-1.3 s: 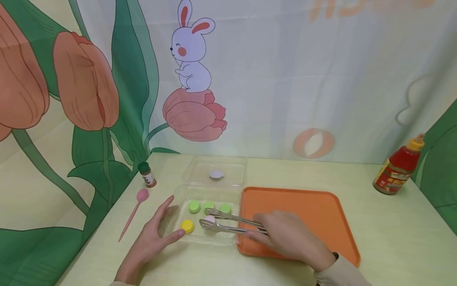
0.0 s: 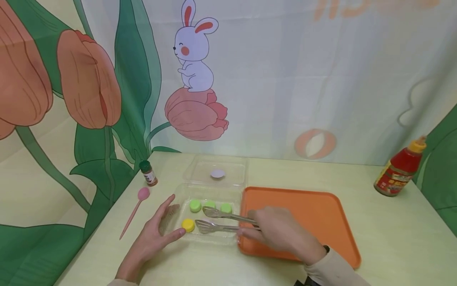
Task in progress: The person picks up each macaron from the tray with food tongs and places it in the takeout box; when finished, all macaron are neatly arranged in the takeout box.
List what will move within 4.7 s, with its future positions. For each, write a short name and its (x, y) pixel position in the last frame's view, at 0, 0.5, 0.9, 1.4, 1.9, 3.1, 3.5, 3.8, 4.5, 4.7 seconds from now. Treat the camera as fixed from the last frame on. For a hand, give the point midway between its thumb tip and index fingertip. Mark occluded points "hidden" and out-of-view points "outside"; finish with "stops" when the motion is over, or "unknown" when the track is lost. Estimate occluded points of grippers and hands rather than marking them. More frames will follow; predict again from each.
metal food tongs: (232, 222) (250, 198) (278, 191) (298, 212) (296, 231) (294, 240) (295, 235) (295, 227) (265, 228) (259, 228)
pink macaron: (264, 232) (264, 232) (264, 232) (264, 232) (264, 232) (265, 230) (266, 224) (266, 212) (237, 219) (230, 220)
right hand: (243, 222) (265, 212) (290, 208) (305, 227) (299, 232) (300, 244) (302, 242) (304, 236) (280, 235) (273, 234)

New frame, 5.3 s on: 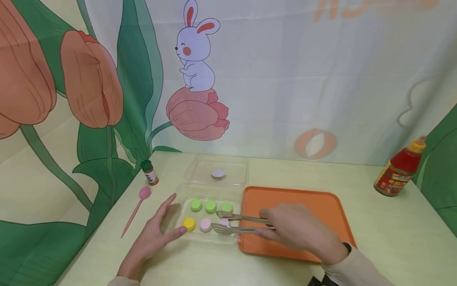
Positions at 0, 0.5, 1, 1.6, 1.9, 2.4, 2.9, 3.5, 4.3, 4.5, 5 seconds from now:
metal food tongs: (248, 225) (243, 224) (244, 224) (245, 214) (256, 193) (304, 169) (369, 176) (389, 196) (378, 216) (377, 218) (376, 224)
right hand: (261, 225) (253, 225) (254, 226) (256, 218) (264, 202) (302, 184) (356, 184) (377, 203) (369, 219) stops

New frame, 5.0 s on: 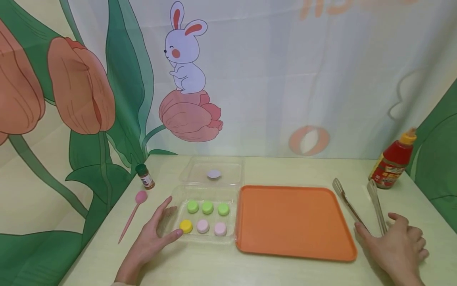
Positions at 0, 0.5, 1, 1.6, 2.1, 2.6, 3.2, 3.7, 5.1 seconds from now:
clear plastic hinged takeout box: (209, 200) (209, 200) (209, 200) (209, 200) (209, 200) (209, 200) (206, 196) (204, 205) (201, 212)
left hand: (181, 207) (181, 207) (178, 205) (175, 182) (184, 181) (185, 183) (184, 184) (181, 185) (179, 187)
right hand: (364, 214) (353, 187) (308, 177) (270, 171) (244, 172) (240, 183) (238, 180) (238, 184) (235, 209)

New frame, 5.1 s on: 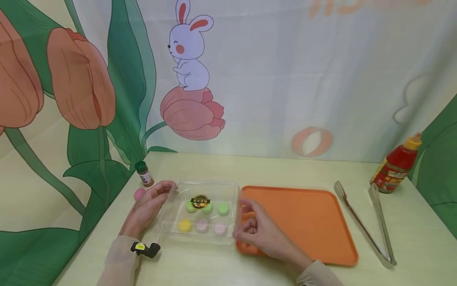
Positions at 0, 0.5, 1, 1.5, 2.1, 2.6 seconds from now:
left hand: (178, 186) (165, 198) (169, 210) stops

